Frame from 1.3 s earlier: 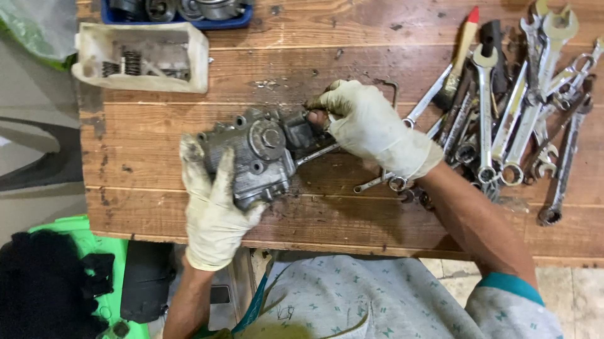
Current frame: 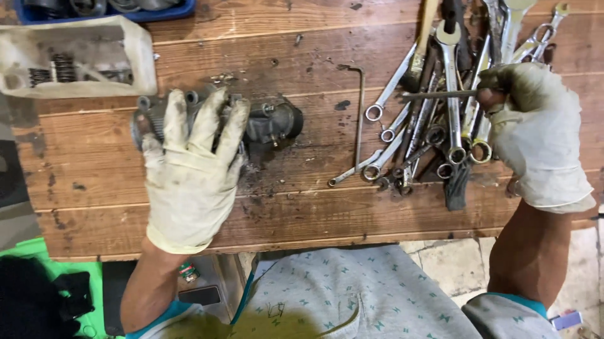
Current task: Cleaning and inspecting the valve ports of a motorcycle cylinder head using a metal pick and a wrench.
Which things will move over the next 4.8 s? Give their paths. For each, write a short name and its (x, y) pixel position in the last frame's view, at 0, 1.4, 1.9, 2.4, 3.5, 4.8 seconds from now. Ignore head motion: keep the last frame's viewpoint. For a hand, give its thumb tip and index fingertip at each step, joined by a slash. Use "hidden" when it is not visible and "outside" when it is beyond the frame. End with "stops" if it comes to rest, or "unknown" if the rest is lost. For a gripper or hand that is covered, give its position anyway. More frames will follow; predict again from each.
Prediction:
grey metal motorcycle cylinder head: (212, 127) (201, 155) (201, 153) (199, 153) stops
small silver combination wrench: (447, 94) (306, 125) (273, 124) (269, 116) (268, 121) (250, 146)
left hand: (245, 153)/(243, 103) (260, 167)/(256, 131) (262, 161)/(256, 131) (267, 157)/(256, 135) (263, 161)/(256, 134) (243, 158)/(239, 137)
right hand: (501, 101)/(490, 76) (329, 101)/(317, 75) (281, 78)/(274, 82) (262, 73)/(272, 72) (268, 69)/(275, 82) (257, 153)/(235, 130)

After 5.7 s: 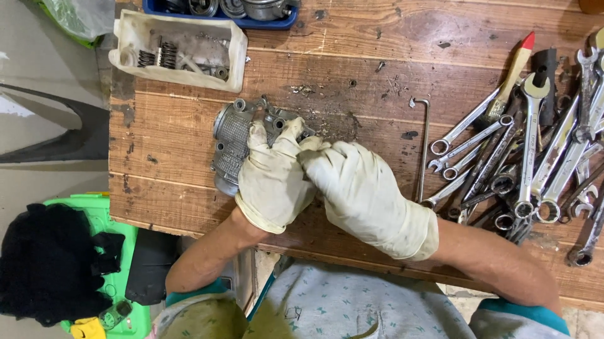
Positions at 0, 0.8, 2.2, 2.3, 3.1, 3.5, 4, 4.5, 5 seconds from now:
small silver combination wrench: hidden (355, 175) (336, 189) (339, 183) (338, 182) (337, 182) (346, 184) (362, 149) (361, 167)
left hand: (320, 172)/(320, 139) (325, 180)/(337, 147) stops
right hand: (334, 172)/(307, 152) (367, 203)/(357, 191) (339, 235)/(318, 211) (349, 229)/(327, 204) (379, 150)/(356, 145) (326, 225)/(315, 209) (346, 220)/(347, 210) (388, 136)/(374, 134) (362, 217)/(341, 178)

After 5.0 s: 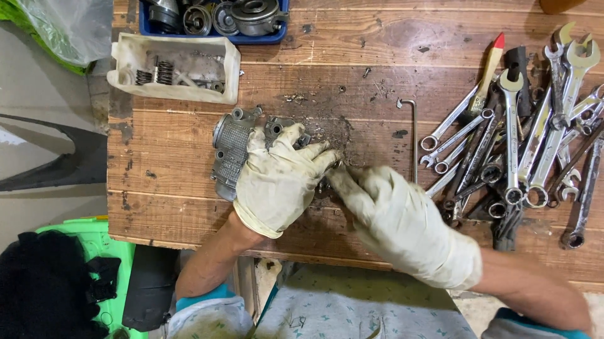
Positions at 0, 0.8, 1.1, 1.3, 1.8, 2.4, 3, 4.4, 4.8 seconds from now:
small silver combination wrench: (355, 167) (355, 194) (364, 191) (356, 198) (383, 166) (354, 144) (332, 183) (352, 141) (343, 143)
left hand: (314, 176)/(335, 149) (315, 173)/(335, 149) (315, 174)/(334, 151) (316, 176)/(335, 150) (312, 173)/(334, 148) (318, 175)/(334, 147) (321, 180)/(335, 150) (330, 176)/(335, 147) (321, 176)/(333, 145)
right hand: (361, 212)/(337, 175) (346, 209)/(367, 169) (367, 209)/(380, 164) (354, 206)/(356, 186) (392, 167)/(394, 147) (358, 144)/(362, 137) (329, 220)/(314, 209) (351, 123)/(354, 126) (343, 153)/(330, 138)

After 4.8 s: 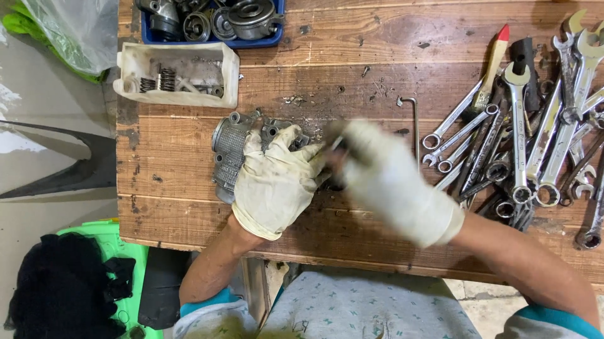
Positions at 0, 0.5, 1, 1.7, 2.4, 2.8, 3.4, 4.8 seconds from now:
small silver combination wrench: (336, 146) (334, 190) (360, 146) (334, 154) (355, 149) (367, 146) (355, 141) (368, 147)
left hand: (318, 179)/(329, 147) (315, 178)/(331, 149) (315, 179)/(322, 148) (317, 179)/(328, 153) (330, 186)/(332, 154) (256, 135)/(298, 125) (255, 138)/(292, 126) (302, 187)/(311, 152)
right hand: (336, 156)/(323, 141) (338, 226)/(319, 225) (366, 131)/(371, 118) (330, 165)/(322, 154) (329, 210)/(316, 209) (375, 129)/(374, 123) (356, 118)/(360, 118) (366, 139)/(373, 119)

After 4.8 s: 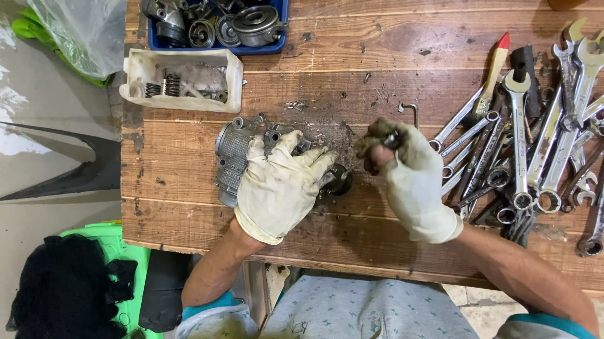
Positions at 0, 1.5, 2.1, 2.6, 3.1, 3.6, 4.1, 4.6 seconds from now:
grey metal motorcycle cylinder head: (274, 162) (271, 162) (273, 164) (270, 166) (264, 168) (261, 169) (262, 170) (268, 164)
small silver combination wrench: (370, 153) hidden hidden (360, 157) (339, 171) (334, 171) (338, 172) (373, 176)
left hand: (304, 192)/(314, 157) (303, 183)/(319, 160) (314, 185)/(329, 161) (322, 178)/(327, 144) (247, 127)/(281, 111) (300, 147)/(302, 118) (249, 128)/(281, 111) (238, 124)/(276, 111)
right hand: (369, 146)/(375, 126) (325, 168)/(323, 156) (316, 231)/(314, 228) (370, 168)/(365, 151) (335, 176)/(337, 174) (345, 180)/(344, 181) (342, 177)/(341, 177) (380, 151)/(368, 129)

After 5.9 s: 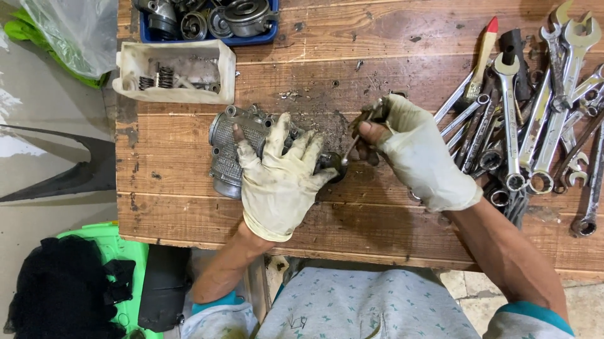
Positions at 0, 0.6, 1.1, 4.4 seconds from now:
small silver combination wrench: (359, 136) (346, 134) (315, 193) (374, 146)
left hand: (332, 173)/(317, 137) (336, 161)/(323, 136) (317, 173)/(324, 135) (292, 161)/(311, 128)
right hand: (357, 126)/(366, 125) (345, 121)/(354, 117) (331, 186)/(308, 193) (361, 155)/(364, 142)

